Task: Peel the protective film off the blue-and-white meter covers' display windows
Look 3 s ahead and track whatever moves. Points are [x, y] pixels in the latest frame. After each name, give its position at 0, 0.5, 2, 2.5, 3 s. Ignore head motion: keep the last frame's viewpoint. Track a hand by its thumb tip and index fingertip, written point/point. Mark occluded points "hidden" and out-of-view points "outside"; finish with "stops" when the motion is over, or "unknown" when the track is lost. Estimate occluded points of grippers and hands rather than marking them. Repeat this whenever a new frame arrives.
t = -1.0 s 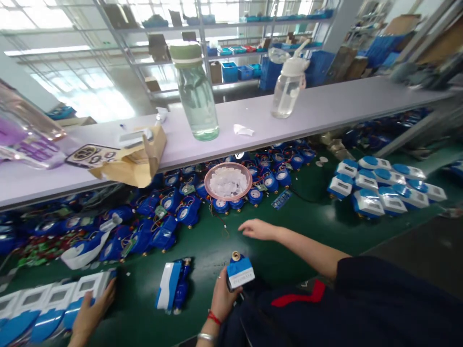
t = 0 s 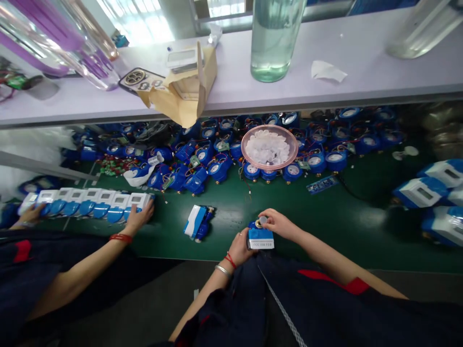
blue-and-white water meter: [260, 235] [263, 237] [253, 218] [251, 222] [249, 225]
small translucent plastic cap: hidden hidden hidden [280, 208] [270, 227]
left hand: [257, 251]/[253, 232] [260, 252]/[254, 231] [228, 217]/[234, 217] [176, 226]/[189, 219] [150, 229]/[169, 216]
right hand: [263, 226]/[259, 218] [264, 228]/[262, 226] [266, 158]/[265, 156] [280, 209]/[278, 204] [268, 230]/[265, 225]

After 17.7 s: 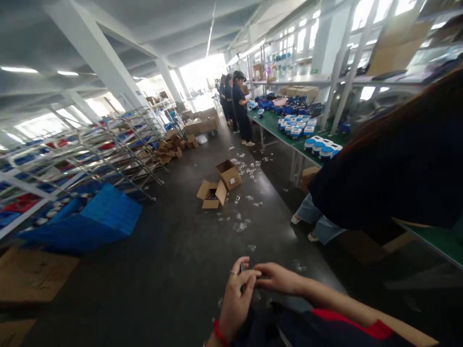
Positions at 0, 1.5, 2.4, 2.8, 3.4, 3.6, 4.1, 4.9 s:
thin green-handled screwdriver: hidden [251, 107] [257, 100] [261, 99] [257, 102] stops
right hand: [257, 289]/[254, 288] [251, 105]/[251, 107] [257, 98]/[258, 101] [260, 98]/[260, 101] [258, 101]/[257, 103] stops

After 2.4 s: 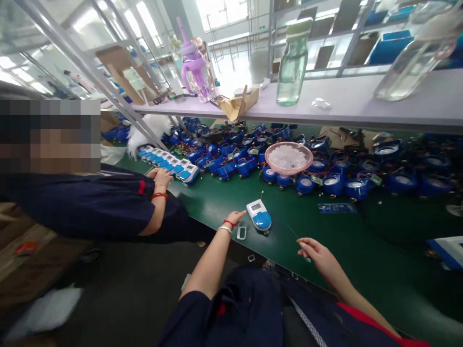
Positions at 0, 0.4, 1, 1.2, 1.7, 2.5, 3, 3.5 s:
blue-and-white water meter: [259, 216] [259, 220] [260, 227] [260, 226] [259, 226] [258, 227] [255, 225] [220, 201]
small translucent plastic cap: hidden hidden [261, 210] [260, 209] [258, 210] [257, 210] [234, 198] [214, 189]
thin green-handled screwdriver: [301, 245] [294, 220] [265, 221] [266, 226] [265, 228] [259, 224] hidden hidden
right hand: [301, 242]/[297, 243] [293, 220]/[291, 222] [264, 217]/[262, 219] [263, 221]/[261, 223] [262, 221]/[260, 223] [258, 218]/[255, 221] [253, 214]/[257, 214] [264, 220]/[264, 217]

